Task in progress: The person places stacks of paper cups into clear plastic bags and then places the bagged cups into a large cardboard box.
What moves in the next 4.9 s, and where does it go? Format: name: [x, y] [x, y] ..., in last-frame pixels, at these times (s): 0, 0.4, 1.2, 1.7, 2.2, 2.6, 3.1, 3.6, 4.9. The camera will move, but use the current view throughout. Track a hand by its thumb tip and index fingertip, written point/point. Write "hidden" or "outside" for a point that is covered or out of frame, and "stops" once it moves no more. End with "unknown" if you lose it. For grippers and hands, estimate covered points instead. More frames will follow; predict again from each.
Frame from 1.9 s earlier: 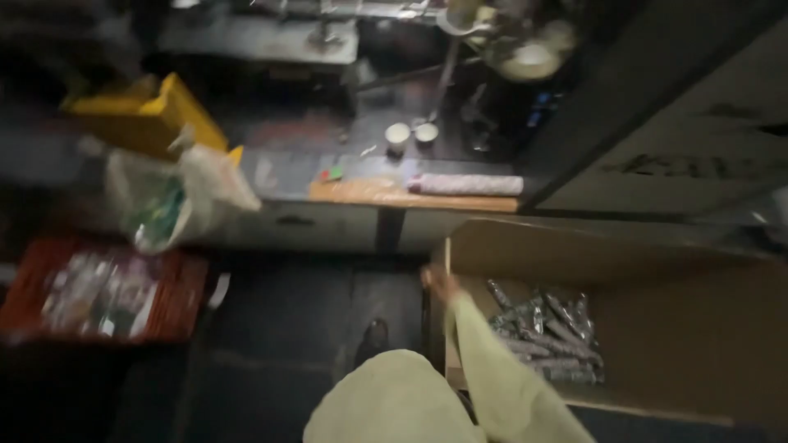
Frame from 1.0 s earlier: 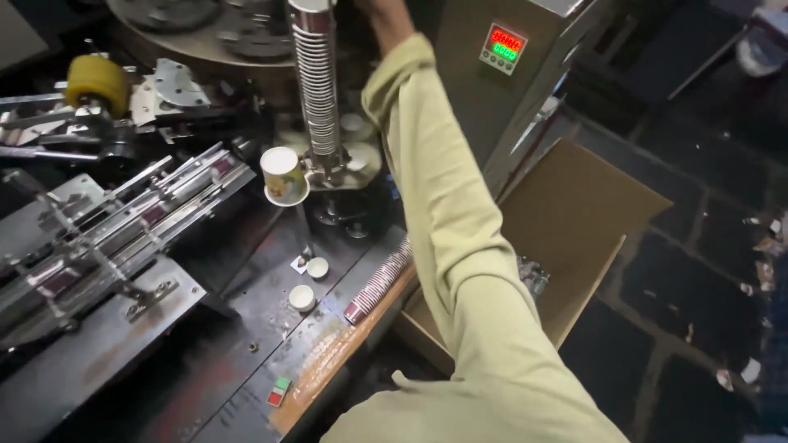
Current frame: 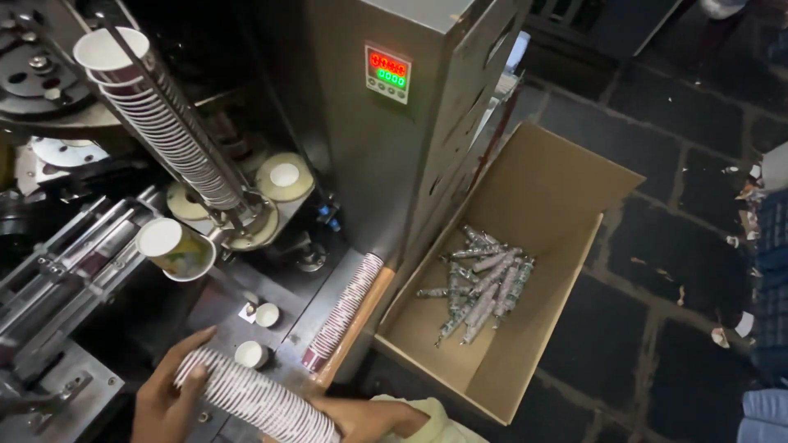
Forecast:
tall stack of maroon paper cups: [259, 399] outside [166, 410] [197, 353] stops
tall stack of maroon paper cups: [158, 117] [158, 117] hidden hidden hidden [216, 121] [211, 314] outside [190, 380]
left hand: [203, 370]/[209, 343] [283, 427]/[279, 398] [239, 375]/[221, 358] [253, 362]/[216, 348] outside [240, 418]/[234, 408] [216, 364]/[223, 343] outside outside
right hand: outside/[295, 397] outside/[229, 428] [210, 407]/[204, 365] [328, 358]/[317, 341] [300, 343]/[278, 322] [247, 135]/[269, 85] [189, 259]/[212, 189] [254, 383]/[252, 384] [198, 187]/[181, 115]

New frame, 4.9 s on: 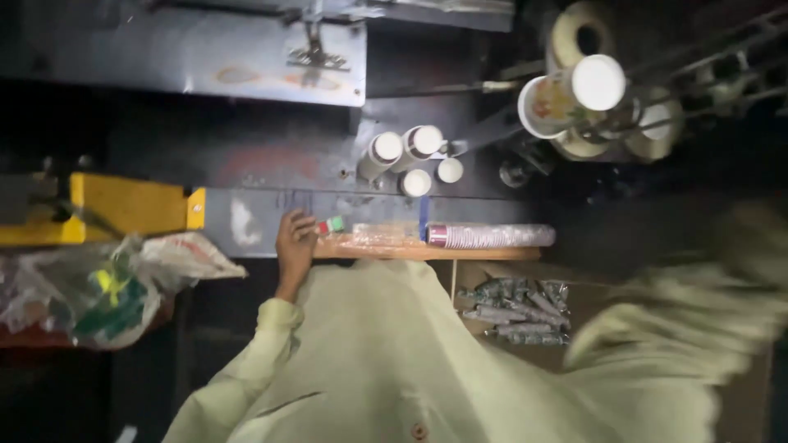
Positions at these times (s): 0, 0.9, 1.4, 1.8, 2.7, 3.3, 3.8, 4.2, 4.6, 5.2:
clear plastic bag with green print: hidden hidden hidden hidden hidden hidden [201, 290] [309, 290] [279, 329] [336, 308]
bundle of green-printed plastic bags: [111, 305] [111, 305] [111, 305] [111, 305] [114, 281] [115, 314] [144, 285] [101, 234] [104, 287] [134, 295]
left hand: [315, 231]/[302, 208] [364, 250]/[371, 237] [364, 263]/[366, 249] [336, 298]/[331, 284] [100, 294]/[103, 287] [105, 367]/[89, 324] [135, 292]/[119, 278] [167, 259]/[173, 256] [202, 311]/[201, 266] [196, 299]/[185, 305]
right hand: [652, 86]/outside [407, 202]/[425, 184] [442, 256]/[442, 232] [440, 255]/[438, 225] [287, 299]/[291, 286] [139, 330]/[152, 304] [229, 290]/[225, 271] [345, 283]/[350, 278] [290, 336]/[294, 328] [467, 295]/[466, 290]

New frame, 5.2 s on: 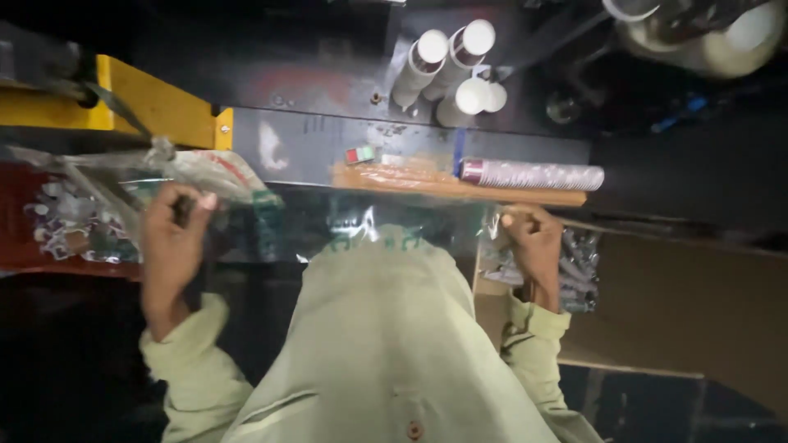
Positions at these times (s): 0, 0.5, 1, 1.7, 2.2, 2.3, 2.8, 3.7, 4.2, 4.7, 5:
long stack of maroon paper cups: [533, 175] [533, 175] [533, 175] [533, 175] [529, 175] [528, 170] [523, 170] [452, 353] [394, 335] [383, 330] [409, 313]
clear plastic bag with green print: [357, 224] [449, 243] [458, 219] [442, 218] [354, 217] [340, 212] [359, 232] [358, 299] [422, 302] [384, 321] [393, 298]
left hand: [213, 199]/[202, 205] [440, 252]/[436, 220] [456, 256]/[457, 247] [422, 235]/[438, 222] [333, 224]/[347, 206] [325, 228]/[335, 208] [338, 249]/[350, 225] [345, 323]/[391, 292] [379, 321]/[424, 294] [370, 341]/[423, 323] [391, 286]/[405, 276]
right hand: [499, 224]/[497, 219] [466, 237]/[467, 240] [478, 215]/[485, 203] [451, 248]/[471, 258] [490, 189]/[497, 160] [497, 196]/[505, 180] [489, 153]/[486, 164] [375, 323]/[408, 308] [382, 368]/[404, 360] [390, 311]/[394, 303] [378, 337]/[394, 308]

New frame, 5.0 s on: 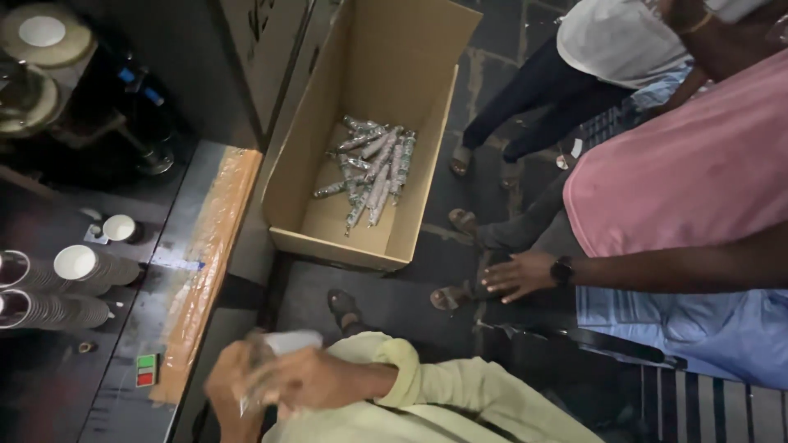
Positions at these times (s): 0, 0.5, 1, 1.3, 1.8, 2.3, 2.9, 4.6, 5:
long stack of maroon paper cups: [283, 349] [302, 359] [305, 341] [296, 383] [256, 402] [287, 339] [290, 326] hidden hidden
clear plastic bag with green print: [268, 363] [302, 359] [303, 351] [297, 381] [291, 361] [287, 347] [292, 335] hidden hidden
left hand: [274, 357]/[267, 341] [261, 378]/[278, 376] [296, 381]/[295, 355] [284, 395]/[263, 375] [316, 361]/[284, 339] [294, 348]/[275, 335] [293, 346]/[283, 331] [204, 424]/[220, 395] outside/[137, 430]
right hand: [279, 392]/[256, 371] [311, 355]/[291, 353] [307, 363]/[300, 365] [297, 383]/[298, 376] [304, 363]/[279, 344] [303, 349]/[303, 338] [301, 332]/[306, 315] [125, 194]/[76, 189] outside

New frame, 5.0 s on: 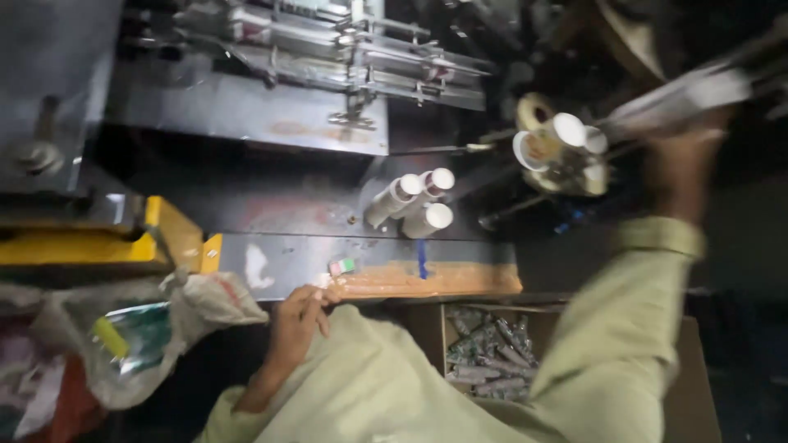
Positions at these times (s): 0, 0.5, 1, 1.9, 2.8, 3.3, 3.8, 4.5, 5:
short stack of paper cups: [427, 221] [427, 221] [436, 211] [442, 284] [459, 276] hidden hidden hidden hidden
maroon paper cup: [452, 226] [452, 226] [452, 226] [452, 226] [452, 226] [446, 282] [452, 274] [486, 184] hidden
long stack of maroon paper cups: [680, 98] [570, 167] [489, 218] [510, 275] [504, 271] [494, 275] [494, 272] [482, 258] [483, 273]
left hand: [318, 296]/[330, 301] [430, 255]/[440, 231] [417, 255]/[427, 232] [410, 293]/[400, 261] [411, 265]/[424, 248] [434, 289]/[434, 285] [368, 305]/[368, 297] [348, 299]/[351, 295] [405, 286]/[405, 281]
right hand: [632, 129]/[690, 87] [684, 243]/[784, 222] [455, 231]/[512, 213] [488, 280]/[528, 278] [464, 280]/[472, 267] [455, 292]/[452, 268] [455, 285]/[450, 262] [457, 203]/[487, 173] [435, 289]/[434, 265]

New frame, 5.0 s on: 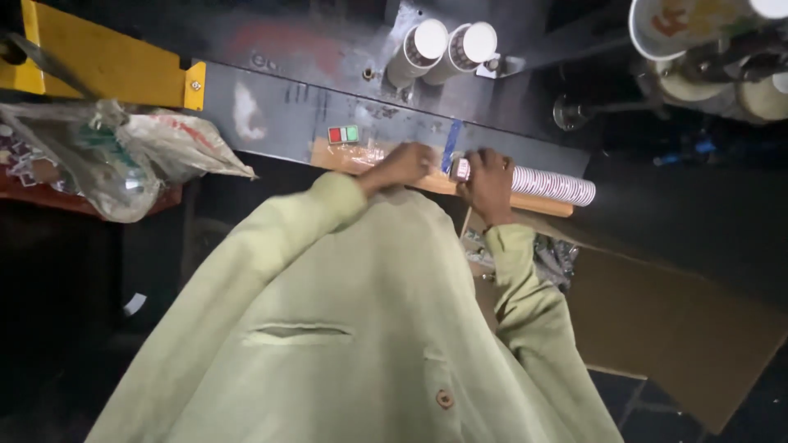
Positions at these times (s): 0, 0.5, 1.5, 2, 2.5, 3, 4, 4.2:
bundle of green-printed plastic bags: [113, 166] [113, 166] [113, 166] [141, 142] [108, 197] [146, 208] [106, 162] [106, 162]
clear plastic bag with green print: hidden hidden hidden hidden hidden hidden [284, 240] [215, 249]
left hand: [430, 168]/[433, 161] [428, 172]/[428, 162] [132, 196]/[135, 198] [132, 145]/[116, 131] [75, 236]/[65, 204] [94, 219]/[100, 186] [172, 202]/[173, 199] [190, 278]/[206, 240]
right hand: [461, 182]/[468, 153] [453, 187]/[458, 150] [428, 189]/[435, 163] [264, 247]/[267, 230] [144, 211]/[152, 207] [190, 190]/[203, 202] [269, 260]/[289, 231] [235, 293]/[245, 264]

